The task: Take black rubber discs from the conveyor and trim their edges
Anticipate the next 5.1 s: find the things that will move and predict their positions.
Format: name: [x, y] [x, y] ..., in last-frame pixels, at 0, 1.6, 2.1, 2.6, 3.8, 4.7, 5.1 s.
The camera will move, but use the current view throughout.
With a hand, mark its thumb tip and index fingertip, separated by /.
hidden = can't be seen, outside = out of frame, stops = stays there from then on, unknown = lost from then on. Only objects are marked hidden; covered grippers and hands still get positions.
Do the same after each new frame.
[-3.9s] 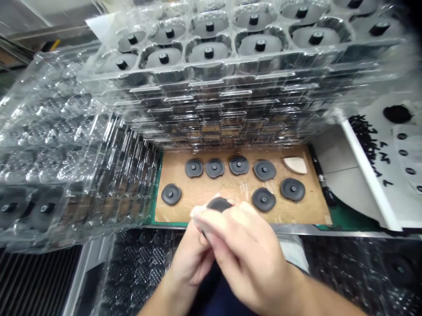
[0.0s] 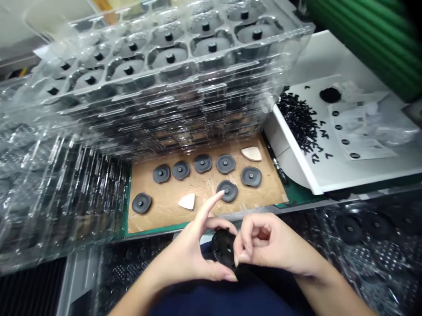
black rubber disc: hidden outside outside [238, 181] [141, 218] [144, 225] [139, 214]
white wedge-shaped sponge: [187, 202] [187, 202] [187, 202] [187, 202] [147, 225] [157, 212] [158, 196]
right hand: [236, 264]/[247, 252] [377, 188]/[367, 174] outside [225, 196]/[201, 143] [151, 224]/[131, 219] [157, 213]/[136, 215] [157, 216]/[139, 213]

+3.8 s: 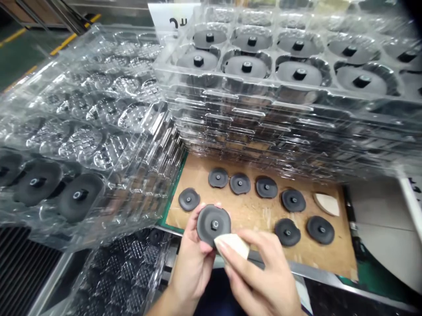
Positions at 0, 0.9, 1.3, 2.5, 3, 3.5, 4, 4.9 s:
black rubber disc: [214, 226] [221, 239] [230, 230] [230, 234] [242, 232] [250, 242] [257, 256] [239, 234]
white wedge-shaped sponge: [233, 245] [251, 237] [258, 219] [238, 217] [259, 244] [279, 226] [262, 218] [252, 220]
left hand: [214, 238]/[204, 206] [208, 244]/[216, 211] [221, 251]/[220, 206] [242, 229]/[237, 203] [263, 248]/[251, 217] [269, 251]/[254, 212] [281, 262]/[271, 234] [241, 240]/[238, 207]
right hand: [238, 247]/[223, 233] [254, 240]/[234, 233] [261, 249]/[244, 236] [272, 235]/[258, 216] [260, 245]/[244, 239] [296, 241]/[276, 230] [287, 230]/[263, 226] [270, 230]/[257, 212]

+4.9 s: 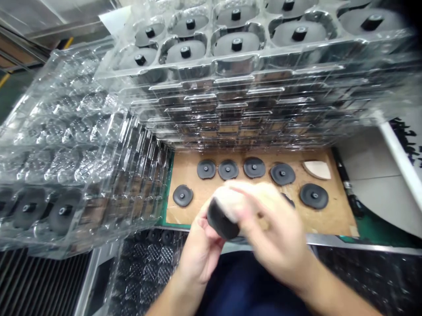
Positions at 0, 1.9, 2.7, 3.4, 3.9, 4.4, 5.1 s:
black rubber disc: [223, 219] hidden [223, 225] [218, 212] [230, 225] [228, 253] [221, 243]
white wedge-shaped sponge: [228, 203] [232, 213] [214, 199] [208, 226] [251, 229] [223, 224] [223, 202]
right hand: [240, 208]/[227, 194] [236, 219]/[215, 223] [232, 203]/[210, 208] [223, 228]/[205, 222] [257, 229]/[239, 222] [229, 220]/[208, 226] [243, 223]/[233, 215]

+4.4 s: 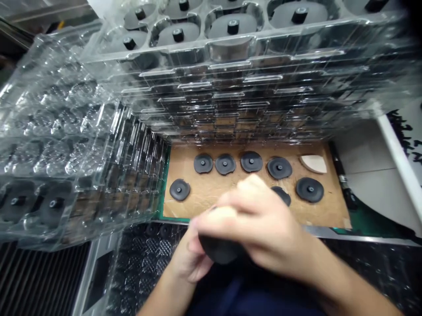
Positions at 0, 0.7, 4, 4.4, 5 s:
black rubber disc: [222, 243] [215, 234] hidden hidden hidden
black rubber disc: hidden hidden [385, 242] [274, 253] [178, 215]
white wedge-shaped sponge: [218, 215] [219, 196] [219, 196] [219, 196] [216, 200]
left hand: [203, 238]/[229, 205] [217, 264]/[171, 206] outside/[330, 275] [284, 273]/[298, 250] [161, 224]/[174, 200]
right hand: [222, 211]/[201, 217] [238, 215]/[228, 208] outside/[346, 208] [280, 230]/[251, 229] [215, 203]/[212, 195]

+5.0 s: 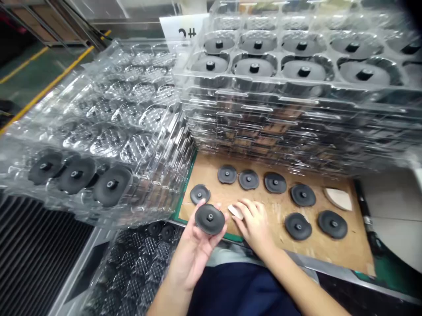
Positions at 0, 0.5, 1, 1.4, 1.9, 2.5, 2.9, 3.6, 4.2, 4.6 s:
black rubber disc: [210, 219] [219, 219] [229, 218] [247, 224] [262, 228] [291, 223] [266, 216] [273, 237] [299, 245] [281, 238]
white wedge-shaped sponge: [235, 212] [236, 233] [251, 239] [269, 209] [292, 233] [314, 257] [300, 278] [291, 218] [323, 224] [314, 260]
left hand: [196, 224]/[204, 202] [219, 227]/[208, 200] [230, 236]/[216, 201] [240, 238]/[229, 201] [258, 241]/[247, 201] [297, 241]/[268, 200] [263, 219]/[250, 194] [290, 244]/[274, 215] [315, 259]/[287, 215] unknown
right hand: [234, 215]/[231, 205] [240, 236]/[226, 226] [253, 237]/[239, 226] [268, 226]/[254, 220] [290, 236]/[277, 228] [310, 254]/[299, 236] [300, 251]/[281, 257] [309, 246]/[287, 233] [344, 249]/[319, 235] [335, 270]/[296, 268]

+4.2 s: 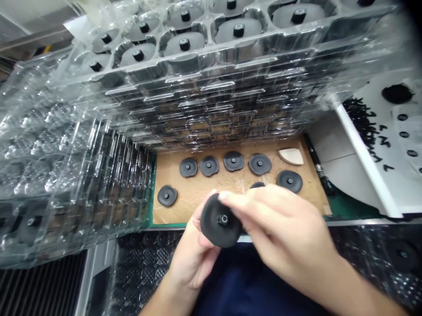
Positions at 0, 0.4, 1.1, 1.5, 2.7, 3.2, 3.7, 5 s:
black rubber disc: [222, 220] [209, 219] [192, 217] [186, 220] [211, 221] [209, 230] [202, 228] [203, 224]
white wedge-shaped sponge: [226, 197] [194, 238] [184, 228] [179, 224] hidden [211, 206] hidden hidden
right hand: [243, 214]/[224, 208] [212, 240]/[191, 248] [222, 199]/[216, 195] [177, 230]/[165, 228] [224, 204]/[215, 200] [212, 212]/[191, 220] [209, 210]/[186, 217] [213, 209]/[193, 218]

